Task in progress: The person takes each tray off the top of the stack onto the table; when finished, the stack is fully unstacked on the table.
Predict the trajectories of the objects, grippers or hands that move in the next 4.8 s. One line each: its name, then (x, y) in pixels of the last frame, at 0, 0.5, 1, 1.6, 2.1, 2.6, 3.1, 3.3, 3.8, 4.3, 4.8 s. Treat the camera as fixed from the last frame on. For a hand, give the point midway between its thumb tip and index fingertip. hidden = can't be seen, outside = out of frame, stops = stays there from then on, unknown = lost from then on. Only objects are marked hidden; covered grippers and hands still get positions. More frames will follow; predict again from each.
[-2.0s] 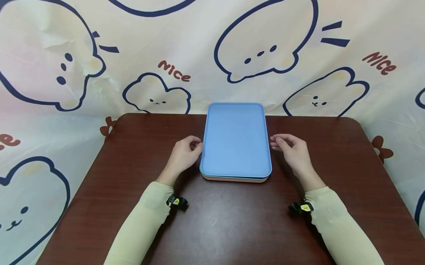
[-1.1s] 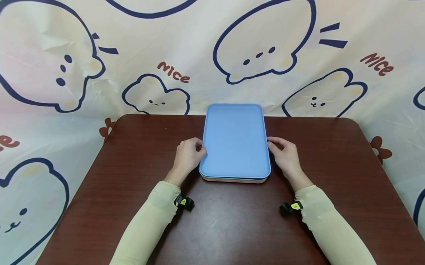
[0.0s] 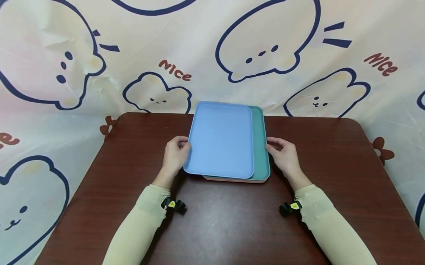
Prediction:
blue tray: (221, 139) (209, 138) (182, 138) (154, 140) (148, 143) stops
teal tray: (260, 143) (260, 143) (260, 143) (260, 143) (260, 143) (260, 143) (260, 143) (260, 143) (235, 141) (231, 141) (215, 141)
left hand: (185, 141) (170, 139) (143, 141) (114, 144) (111, 147) (111, 147) (127, 136) (155, 136) (198, 139) (196, 140) (182, 140)
right hand: (261, 142) (261, 143) (261, 142) (261, 142) (262, 142) (262, 141) (259, 139) (260, 138) (260, 138) (256, 138) (242, 137)

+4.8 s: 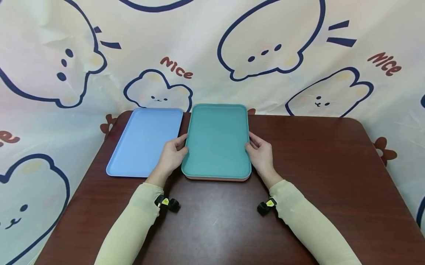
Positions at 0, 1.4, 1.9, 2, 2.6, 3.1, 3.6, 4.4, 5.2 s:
teal tray: (218, 141) (205, 139) (225, 139) (232, 140) (264, 143) (272, 146) (269, 146) stops
left hand: (183, 139) (170, 138) (173, 141) stops
right hand: (243, 137) (232, 135) (251, 135) (257, 135) (290, 140) (298, 142) (294, 143) (263, 141) (227, 141)

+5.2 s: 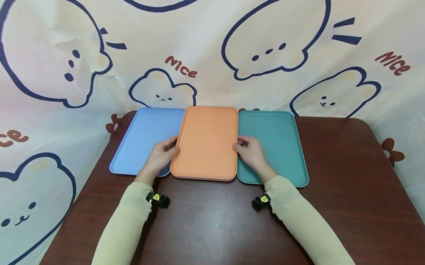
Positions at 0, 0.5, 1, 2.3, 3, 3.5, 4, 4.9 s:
orange tray: (207, 142) (207, 142) (215, 140) (314, 144) (345, 147) (337, 150) stops
right hand: (230, 140) (233, 140) (241, 134) (345, 143) (376, 144) (367, 150) (367, 139) (252, 141)

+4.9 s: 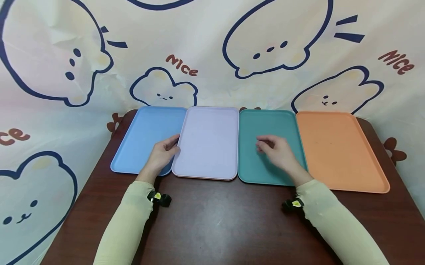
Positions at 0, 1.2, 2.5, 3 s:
lavender tray: (208, 141) (210, 140) (247, 168) (243, 204)
right hand: (253, 140) (234, 135) (266, 143) (253, 166)

